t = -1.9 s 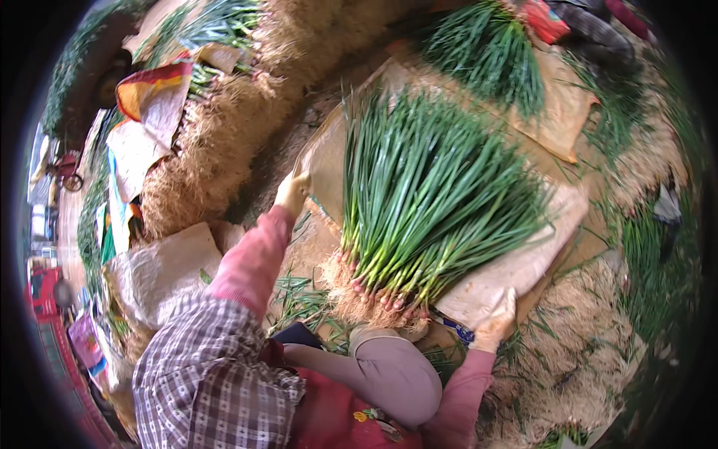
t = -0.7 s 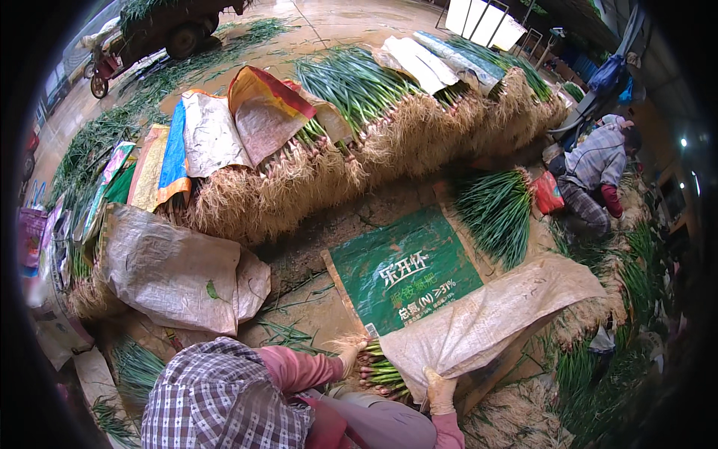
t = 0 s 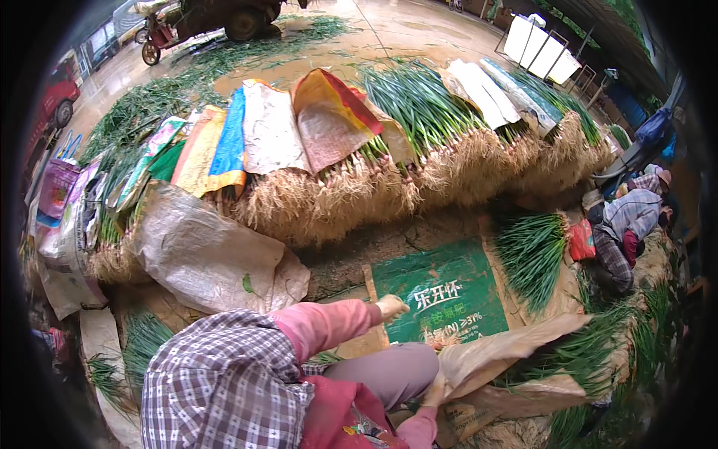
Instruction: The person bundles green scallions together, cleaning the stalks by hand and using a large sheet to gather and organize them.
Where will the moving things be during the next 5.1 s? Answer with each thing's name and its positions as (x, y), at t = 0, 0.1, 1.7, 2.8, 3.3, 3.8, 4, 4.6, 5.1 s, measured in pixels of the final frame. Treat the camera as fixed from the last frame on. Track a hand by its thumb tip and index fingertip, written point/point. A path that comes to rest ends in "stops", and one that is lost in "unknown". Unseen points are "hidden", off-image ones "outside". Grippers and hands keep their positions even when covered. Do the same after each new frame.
off-white woven sheet: (505, 357) (516, 347) (382, 85) (357, 73) (338, 99) (325, 120) (344, 99) (348, 98) (329, 96)
large bundle of scallions: (527, 365) (538, 341) (279, 80) (407, 66) (347, 100) (374, 106) stops
brown printed sack: (390, 132) (390, 132) hidden (436, 85) (397, 86) (426, 101) stops
left hand: (409, 309)/(407, 311) (384, 276)/(383, 278) (295, 112)/(311, 114) (368, 70)/(346, 67) (376, 141)/(371, 148) (366, 168)/(358, 166) (388, 125)/(372, 129) (383, 124)/(361, 120) (346, 199)/(338, 198)
right hand: (443, 374)/(451, 374) (454, 368)/(462, 367) (315, 78)/(315, 81) (458, 77)/(455, 81) (415, 109)/(414, 111) (451, 174)/(453, 180) (465, 194)/(452, 213) (484, 203)/(463, 213) (478, 224)/(469, 238)

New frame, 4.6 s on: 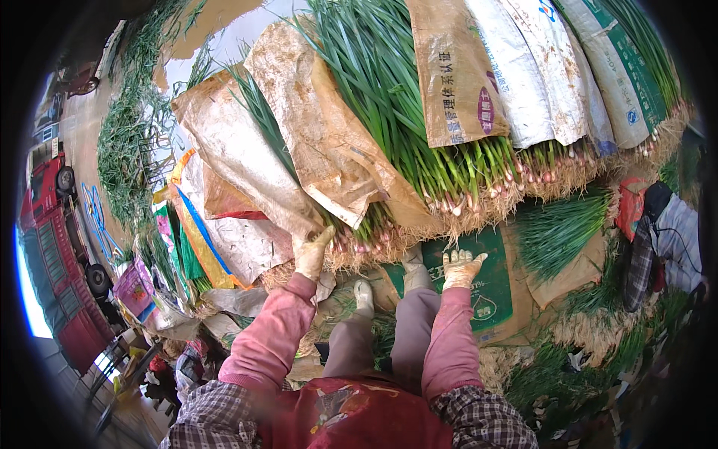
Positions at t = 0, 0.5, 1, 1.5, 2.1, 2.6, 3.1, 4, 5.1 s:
off-white woven sheet: (280, 140) (257, 174) (257, 174) (257, 174) (257, 174) (257, 174) hidden hidden hidden
white sack with QR code print: (238, 301) (238, 301) (238, 301) (257, 300) (263, 326) (326, 447) outside (444, 319) (453, 329)
left hand: (333, 227)/(309, 211) (328, 299)/(323, 286) (287, 318)/(281, 313) (234, 280)/(227, 271) (267, 339)/(276, 330) (330, 422)/(334, 417) outside (407, 301)/(412, 289) (435, 276)/(443, 264)
right hand: (485, 249)/(465, 239) (473, 265)/(465, 266) (470, 362)/(474, 359) (453, 353)/(456, 350) (364, 350)/(367, 338) (402, 371)/(414, 357) (418, 405)/(427, 394) (426, 329)/(423, 325) (414, 354)/(412, 352)

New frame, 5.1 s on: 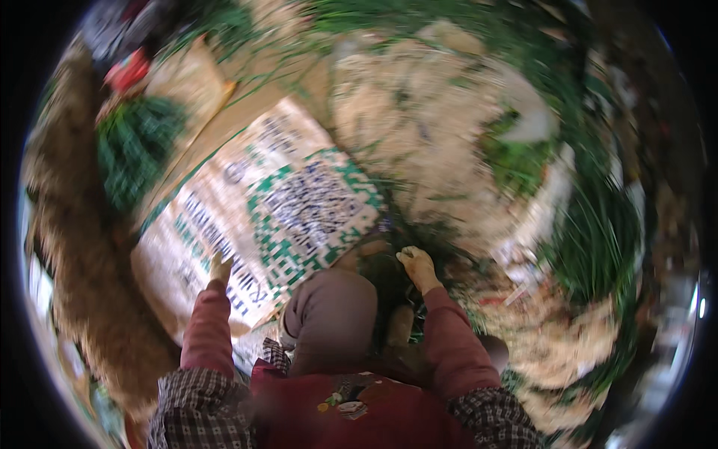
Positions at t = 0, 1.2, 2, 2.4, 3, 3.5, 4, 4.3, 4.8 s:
small bunch of scallions: hidden (627, 287) (534, 294) (504, 288) (510, 285) (513, 281) (530, 234) (522, 201) (510, 200)
loose handful of scallions: hidden hidden hidden hidden hidden hidden (625, 298) (598, 250) (563, 230)
left hand: (235, 256)/(225, 247) (540, 327)/(557, 311) (498, 334)/(498, 332) (483, 329)/(485, 325) (475, 328)/(476, 327) (478, 321)/(480, 318) (503, 273)/(511, 266) (496, 253)/(503, 239) (494, 248)/(502, 238)
right hand: (400, 255)/(406, 253) (609, 296)/(608, 303) (518, 313)/(511, 303) (456, 328)/(459, 326) (487, 305)/(484, 304) (488, 309)/(485, 308) (600, 315)/(622, 320) (541, 278)/(545, 263) (547, 290)/(547, 284)

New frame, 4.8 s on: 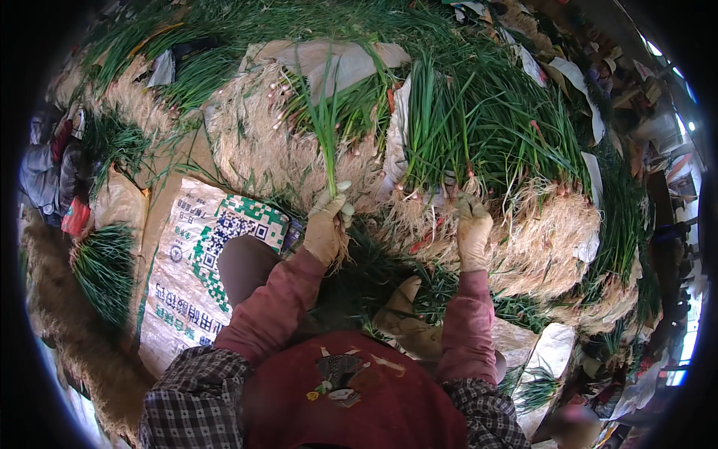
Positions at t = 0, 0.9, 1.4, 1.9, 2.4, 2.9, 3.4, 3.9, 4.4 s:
small bunch of scallions: (328, 152) (318, 160) (326, 162) (318, 158) (335, 165) (333, 164) (331, 167) (343, 169) (360, 183)
loose handful of scallions: (432, 140) (432, 135) (431, 145) (431, 145) (422, 134) (413, 139) (413, 139) (429, 134) (443, 131)
left hand: (342, 198)/(347, 186) (340, 202)/(346, 192) (346, 205)/(352, 193) (343, 205)/(348, 194) (353, 210)/(358, 201) (351, 210)/(358, 202) (349, 211)/(356, 203) (355, 216)/(361, 207) (372, 229)/(376, 226)
right hand: (457, 204)/(456, 199) (420, 183)/(431, 180) (408, 215)/(414, 214) (377, 168)/(383, 161) (414, 181)/(417, 170) (415, 198)/(417, 192) (393, 197)/(403, 200) (398, 177)/(403, 179) (389, 211)/(387, 213)

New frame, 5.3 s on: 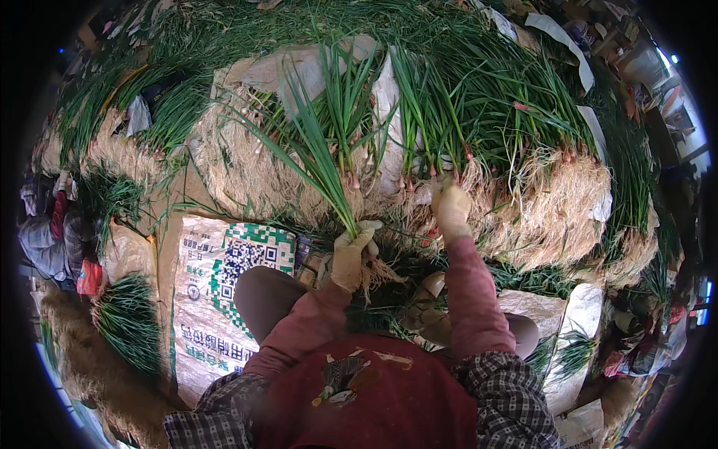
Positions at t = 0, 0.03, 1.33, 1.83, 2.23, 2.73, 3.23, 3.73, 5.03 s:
small bunch of scallions: (331, 185) (329, 184) (351, 194) (355, 201) (357, 201) (355, 194) (346, 184) (358, 193) (315, 187)
left hand: (369, 230)/(377, 224) (368, 231)/(376, 225) (385, 239)/(384, 236) (395, 249)/(396, 245) (393, 254)/(391, 248) (385, 242)/(383, 224) (382, 230)/(384, 224) (391, 241)/(389, 237) (350, 212)/(356, 204)
right hand: (432, 194)/(433, 195) (438, 188)/(439, 187) (409, 211)/(408, 214) (404, 241)/(406, 244) (408, 210)/(403, 218) (414, 249)/(418, 249) (401, 225)/(401, 226) (398, 224)/(391, 228) (461, 159)/(465, 161)

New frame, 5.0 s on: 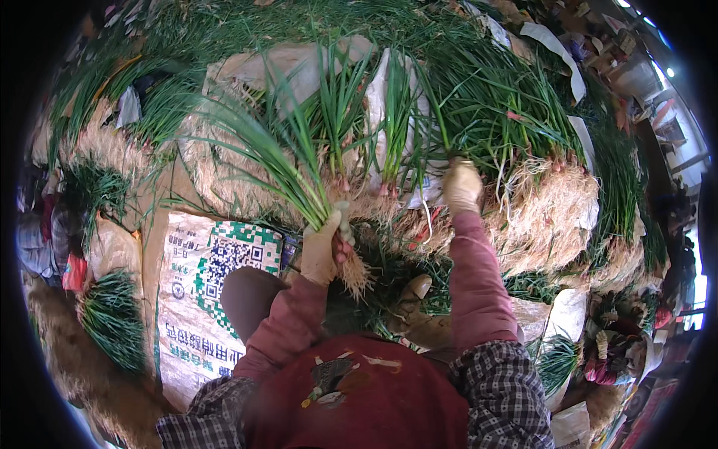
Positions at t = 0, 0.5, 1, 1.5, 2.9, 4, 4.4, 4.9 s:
small bunch of scallions: (303, 189) (308, 185) (314, 188) (318, 183) (319, 195) (318, 196) (331, 198) (341, 207)
left hand: (338, 215)/(343, 207) (348, 221)/(353, 214) (350, 224)/(354, 218) (352, 222)/(357, 217) (356, 230)/(359, 223) (354, 231)/(356, 224) (369, 238)/(372, 228) (374, 240)/(379, 234)
right hand: (448, 164)/(452, 166) (466, 161)/(504, 134) (454, 211)/(462, 196) (467, 178)/(469, 145) (438, 225)/(430, 223) (451, 180)/(453, 173) (444, 226)/(437, 222) (457, 200)/(454, 199)

